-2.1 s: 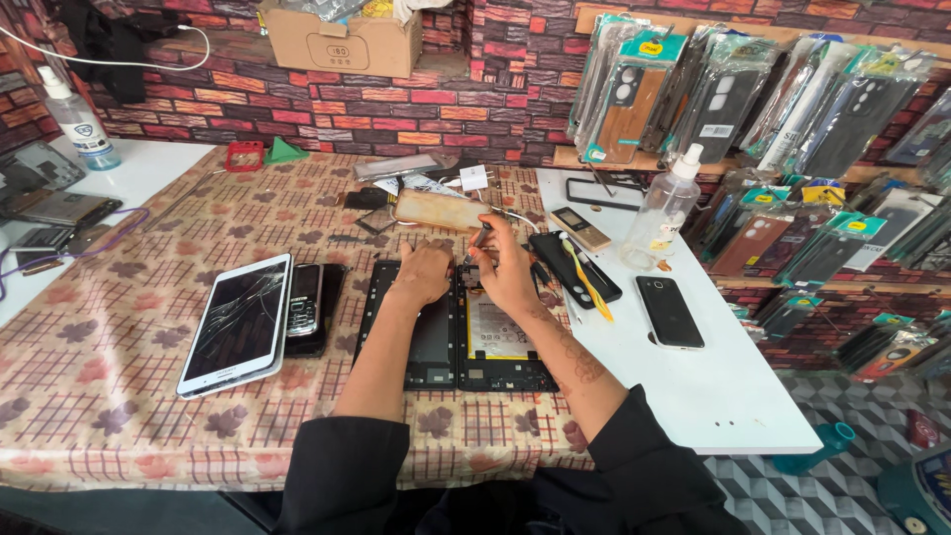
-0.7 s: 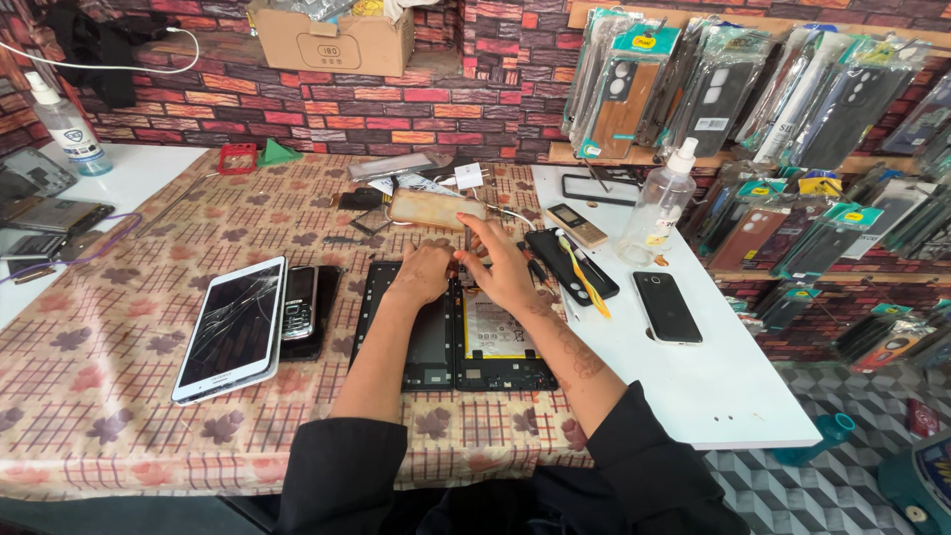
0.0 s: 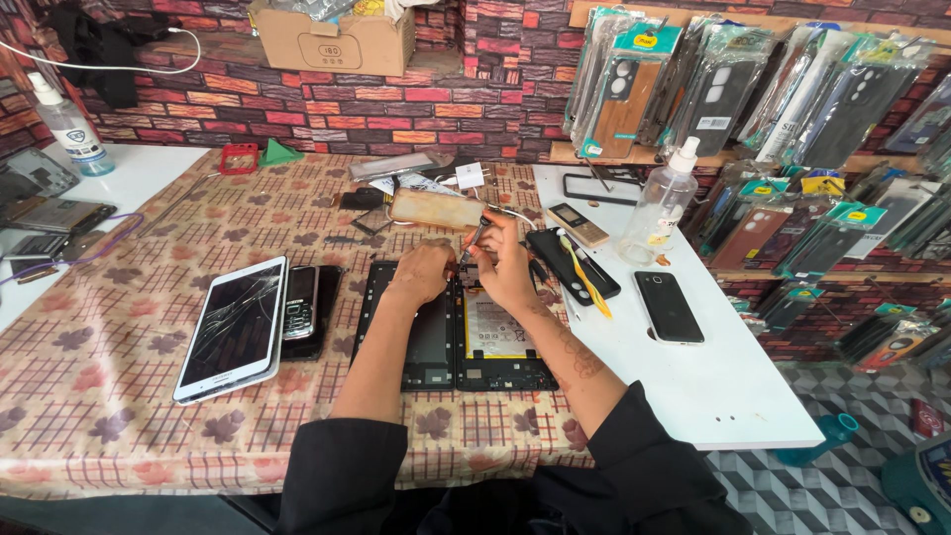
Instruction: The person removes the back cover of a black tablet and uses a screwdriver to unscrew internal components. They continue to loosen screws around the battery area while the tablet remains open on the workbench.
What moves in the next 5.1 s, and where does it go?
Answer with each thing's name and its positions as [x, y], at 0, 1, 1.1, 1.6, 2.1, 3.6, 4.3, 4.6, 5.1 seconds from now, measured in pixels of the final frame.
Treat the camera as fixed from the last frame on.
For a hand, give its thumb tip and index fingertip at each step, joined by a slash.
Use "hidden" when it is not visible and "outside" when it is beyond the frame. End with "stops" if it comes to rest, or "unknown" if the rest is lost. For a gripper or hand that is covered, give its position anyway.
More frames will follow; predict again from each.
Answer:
small precision screwdriver: [474, 242] [463, 245] [463, 243] [463, 241] [459, 244] [503, 227] [496, 227] stops
left hand: [445, 275]/[451, 269] [445, 273]/[448, 260] [445, 273]/[450, 265] [437, 272]/[449, 262] [435, 274]/[451, 267] [447, 279]/[454, 255] [444, 280]/[452, 255] [444, 279]/[454, 260] [458, 270]/[463, 253]
right hand: [474, 248]/[484, 214] [457, 257]/[458, 222] [463, 251]/[461, 215] [459, 255]/[463, 217] [458, 254]/[458, 218] [505, 241]/[511, 198] [498, 242]/[500, 199] [495, 241]/[499, 199] [482, 237]/[493, 202]

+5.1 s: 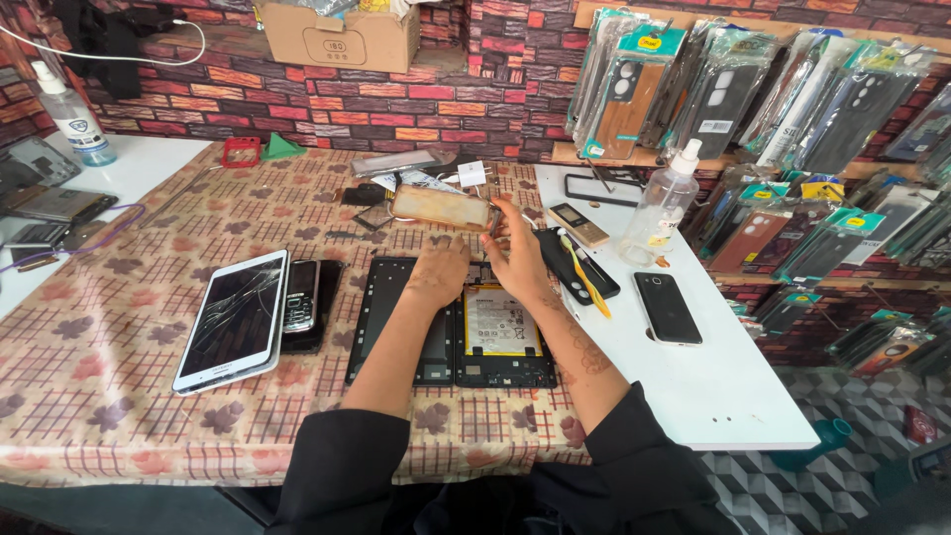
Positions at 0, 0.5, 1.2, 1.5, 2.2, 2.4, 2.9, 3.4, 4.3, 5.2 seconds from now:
left hand: [458, 268]/[464, 251] [435, 281]/[443, 245] [428, 274]/[442, 248] [448, 269]/[453, 261] [434, 275]/[437, 267] stops

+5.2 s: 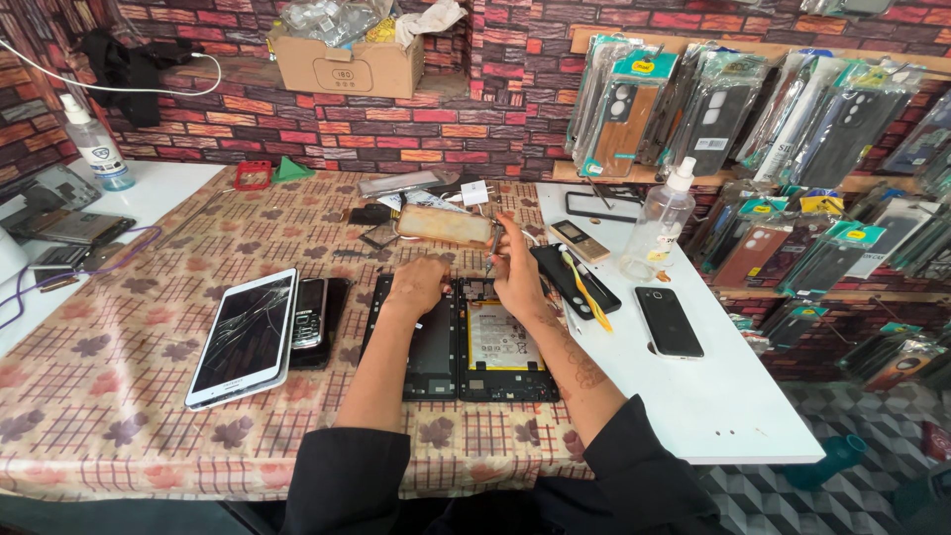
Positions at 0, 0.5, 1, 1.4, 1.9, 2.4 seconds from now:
left hand: [446, 288]/[443, 279] [443, 287]/[450, 285] [451, 282]/[469, 277] [457, 288]/[477, 279] [468, 291]/[478, 280] [466, 293]/[478, 282]

